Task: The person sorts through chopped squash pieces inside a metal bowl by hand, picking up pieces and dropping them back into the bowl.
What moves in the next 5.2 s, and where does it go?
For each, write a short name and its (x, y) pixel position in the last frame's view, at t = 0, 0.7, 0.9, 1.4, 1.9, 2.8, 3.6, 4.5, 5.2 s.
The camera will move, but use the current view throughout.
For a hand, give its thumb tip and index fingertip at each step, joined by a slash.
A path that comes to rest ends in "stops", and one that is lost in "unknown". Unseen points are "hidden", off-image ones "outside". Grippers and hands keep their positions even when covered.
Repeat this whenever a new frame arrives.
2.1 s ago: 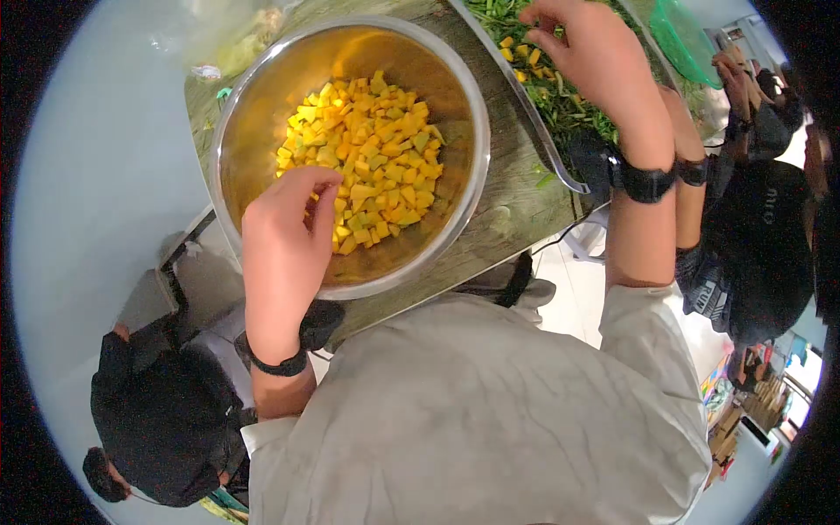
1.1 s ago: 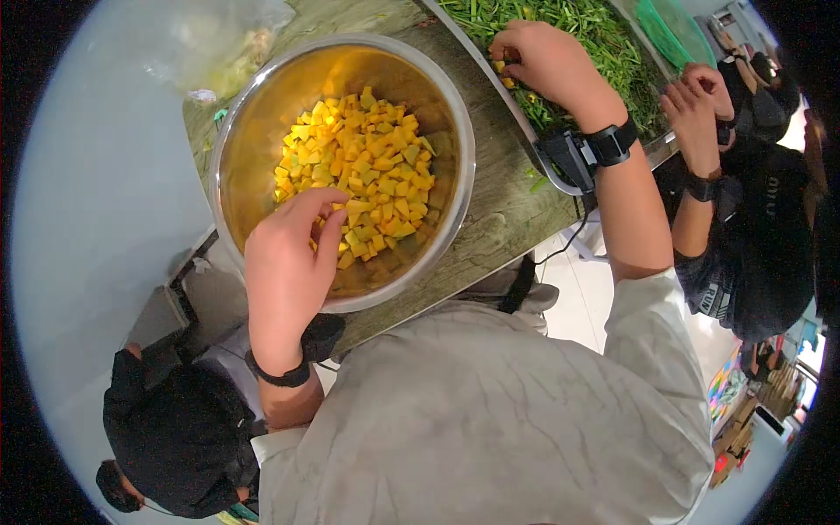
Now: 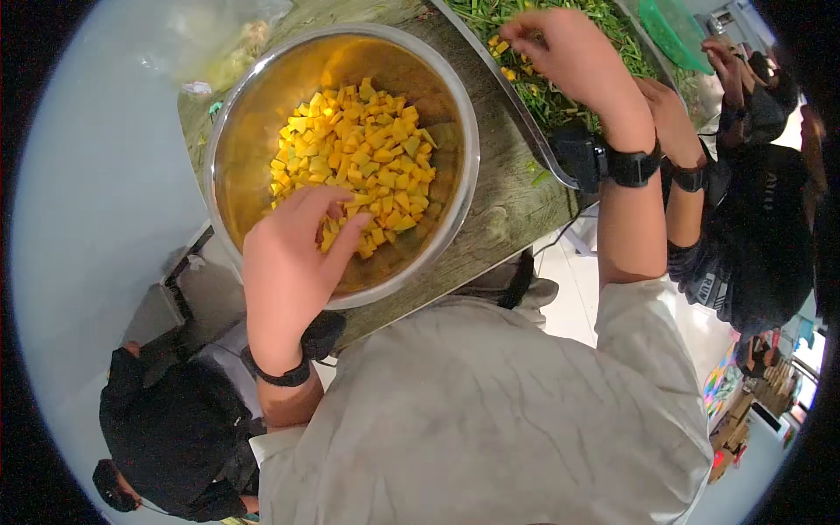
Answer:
yellow-green squash chunk: (508, 74) (508, 74) (508, 74) (508, 70) (521, 46) (428, 64) hidden hidden hidden
yellow squash cube: hidden hidden hidden hidden (510, 74) hidden (504, 64) hidden (498, 59)
left hand: (354, 220)/(343, 200) (351, 213)/(344, 201) (349, 214)/(342, 201) (350, 212)/(342, 200) (347, 213)/(342, 198) (346, 200)/(326, 160) (339, 209)/(335, 204) stops
right hand: (519, 45)/(510, 30) (521, 60)/(512, 51) (525, 74)/(513, 59) (512, 75)/(503, 61) (529, 51)/(519, 31) (447, 74)/(430, 48) (514, 66)/(519, 58) (510, 58)/(517, 52) (514, 39)/(516, 36)

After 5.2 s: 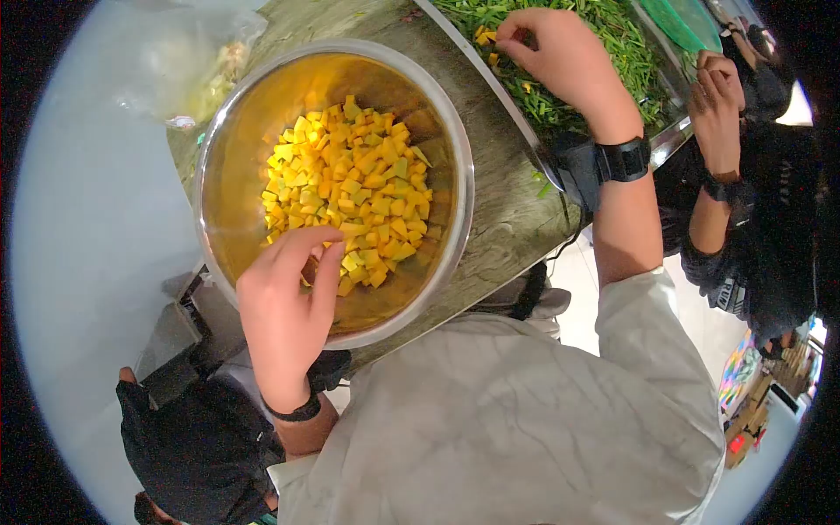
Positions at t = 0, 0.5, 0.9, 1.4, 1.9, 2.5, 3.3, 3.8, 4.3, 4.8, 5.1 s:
yellow squash cube: (493, 59) (498, 59) (432, 31) hidden hidden hidden hidden hidden hidden hidden hidden
yellow squash cube: hidden hidden hidden (476, 41) (476, 41) (454, 25) hidden hidden hidden hidden hidden
thin orange squash slice: hidden hidden hidden hidden (512, 68) (512, 68) (512, 68) (526, 70) (534, 46) (536, 71) (545, 71)
left hand: (330, 247)/(329, 237) (329, 250)/(328, 241) (332, 249)/(329, 240) (325, 253)/(322, 245) (322, 251)/(316, 237) (295, 256)/(283, 247) (357, 368)/(359, 361) (202, 386)/(208, 378) (236, 402)/(241, 388) (284, 402)/(280, 392) (307, 391)/(302, 385)
right hand: (509, 35)/(510, 31) (505, 59)/(502, 48) (456, 22)/(457, 8) (504, 39)/(509, 27) (471, 15)/(462, 5) (470, 30)/(451, 13) (530, 63)/(543, 56) (538, 64)/(539, 53) (553, 48)/(555, 40) (552, 64)/(555, 53) (555, 63)/(559, 54)

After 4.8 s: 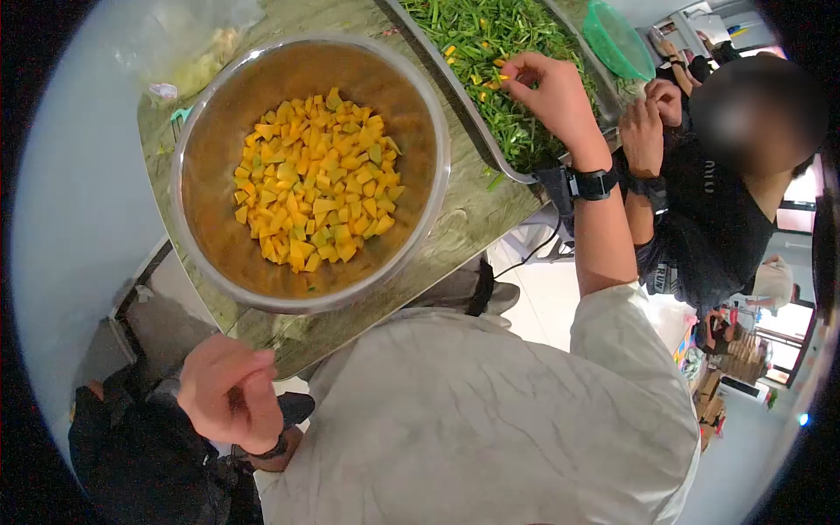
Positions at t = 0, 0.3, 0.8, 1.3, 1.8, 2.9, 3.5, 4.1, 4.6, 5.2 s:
thin orange squash slice: (501, 77) (508, 78) (494, 83) (494, 76) (334, 246) hidden hidden hidden hidden hidden
left hand: (261, 366)/(255, 355) (285, 353)/(280, 347) (324, 331)/(324, 324) (332, 331)/(335, 324) (353, 270)/(347, 225) (284, 216)/(280, 201) stops
right hand: (507, 80)/(510, 71) (510, 79)/(514, 72) (494, 84)/(502, 78) (506, 75)/(506, 67) (375, 252)/(364, 237) (505, 87)/(504, 81) (508, 95)/(505, 84) (518, 76)/(511, 62) (510, 75)/(506, 55) (508, 78)/(504, 55)

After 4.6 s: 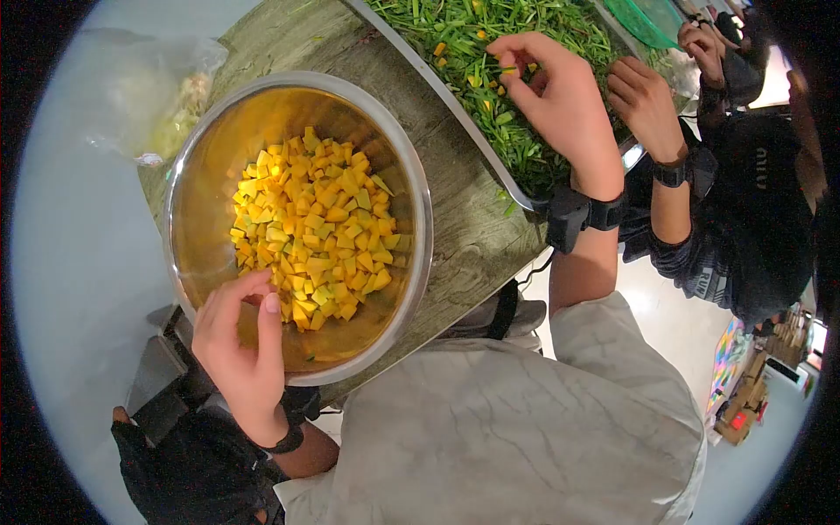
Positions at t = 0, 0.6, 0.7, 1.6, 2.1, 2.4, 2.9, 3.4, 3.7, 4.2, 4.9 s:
yellow squash wedge: hidden hidden hidden (468, 85) (468, 85) (468, 85) (460, 81) (445, 45) (347, 134) hidden hidden
yellow squash cube: hidden hidden hidden (486, 106) (486, 106) (486, 106) (486, 106) (486, 106) (485, 98) (481, 83) (476, 61)
right hand: (507, 72)/(497, 48) (505, 77)/(493, 50) (508, 66)/(494, 42) (489, 77)/(476, 64) (486, 46)/(477, 39) (473, 57)/(466, 48) (471, 81)/(469, 73) (459, 43)/(470, 40) (412, 61)/(393, 52) (477, 103)/(489, 95) (473, 70)/(478, 52)

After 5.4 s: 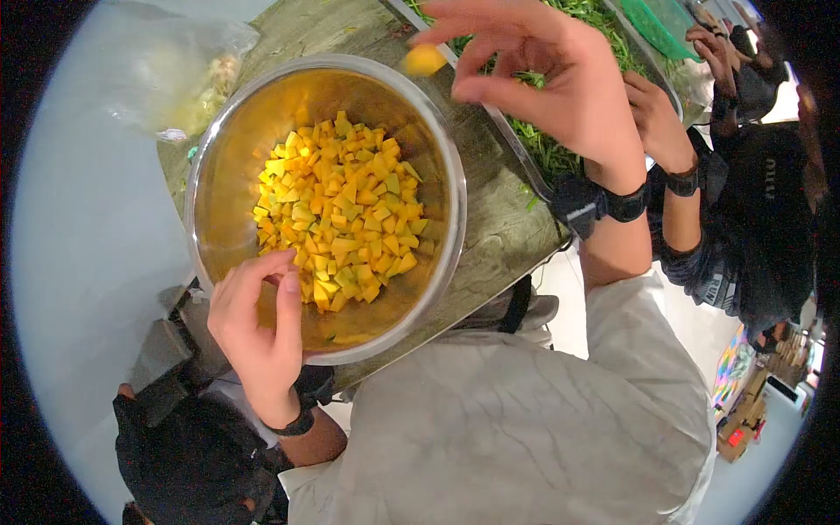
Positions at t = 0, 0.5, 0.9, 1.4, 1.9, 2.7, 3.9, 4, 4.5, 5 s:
oblong yellow squash piece: hidden (536, 64) (534, 63) (531, 63) (528, 62) (501, 35) (536, 61) (533, 64) (374, 123) hidden
right hand: (470, 54)/(444, 18) (522, 91)/(541, 82) (518, 66)/(526, 58) (498, 44)/(500, 35) (525, 79)/(518, 71) (511, 41)/(513, 34) (546, 65)/(543, 51) (546, 67)/(544, 53) (439, 102)/(434, 62) (547, 117)/(550, 95)

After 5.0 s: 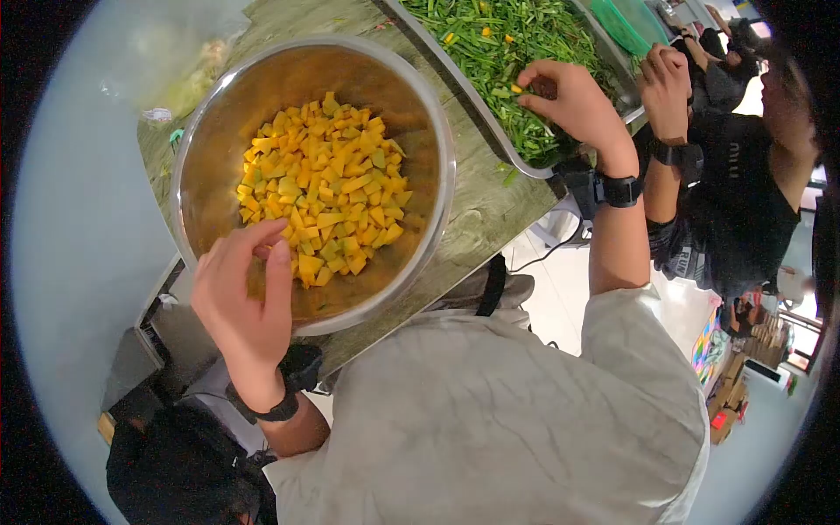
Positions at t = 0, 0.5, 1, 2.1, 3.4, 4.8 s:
small yellow squash piece: (516, 89) (481, 80) stops
right hand: (520, 103)/(522, 83) (510, 103)/(521, 86) (522, 81)/(515, 65) (560, 97)/(553, 91) (533, 105)/(534, 93) (538, 100)/(531, 75)

